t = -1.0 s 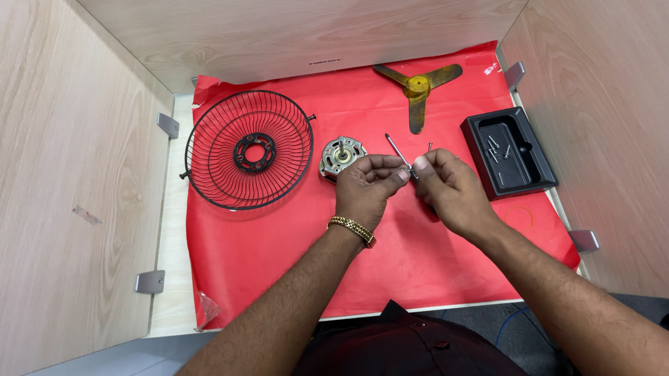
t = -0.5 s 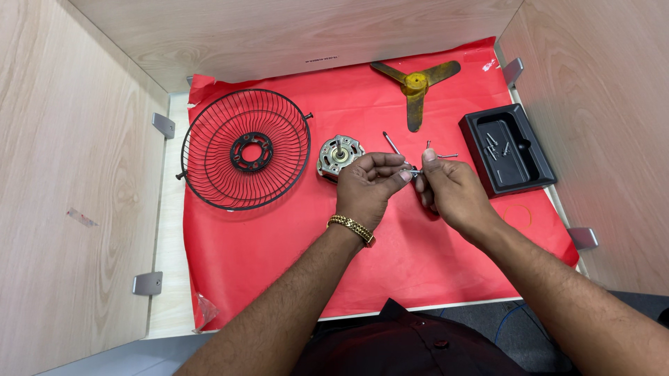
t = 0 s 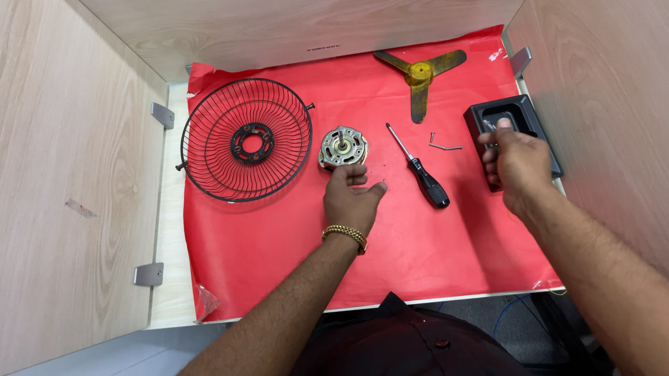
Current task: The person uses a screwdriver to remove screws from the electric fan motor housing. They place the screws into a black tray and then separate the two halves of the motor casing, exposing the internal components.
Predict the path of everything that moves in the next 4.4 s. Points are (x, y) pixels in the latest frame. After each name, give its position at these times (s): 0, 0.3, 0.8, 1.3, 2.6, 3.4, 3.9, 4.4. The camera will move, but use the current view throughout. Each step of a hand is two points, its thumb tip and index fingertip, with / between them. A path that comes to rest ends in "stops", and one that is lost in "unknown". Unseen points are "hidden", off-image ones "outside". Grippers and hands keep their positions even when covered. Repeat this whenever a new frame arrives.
front metal motor casing half: (343, 147) (343, 147) (338, 143) (349, 155) (353, 160) (339, 172) stops
rear metal motor casing half: hidden hidden hidden (378, 163) hidden (385, 183) stops
motor core with copper coils and shaft: hidden hidden hidden (365, 160) (376, 172) (389, 153) (383, 132) (376, 140)
left hand: (385, 185)/(362, 170) (362, 185)/(301, 160) (353, 170)/(318, 133) (365, 161)/(368, 160) (365, 161)/(363, 166) (326, 182)/(325, 178) (329, 179)/(313, 177) (328, 175)/(322, 175)
right hand: (499, 124)/(487, 147) (456, 147)/(471, 144) (384, 190)/(398, 176) (385, 163)/(376, 157) (356, 199)/(367, 153) (367, 170)/(395, 140) (368, 152)/(393, 114) (387, 132)/(400, 120)

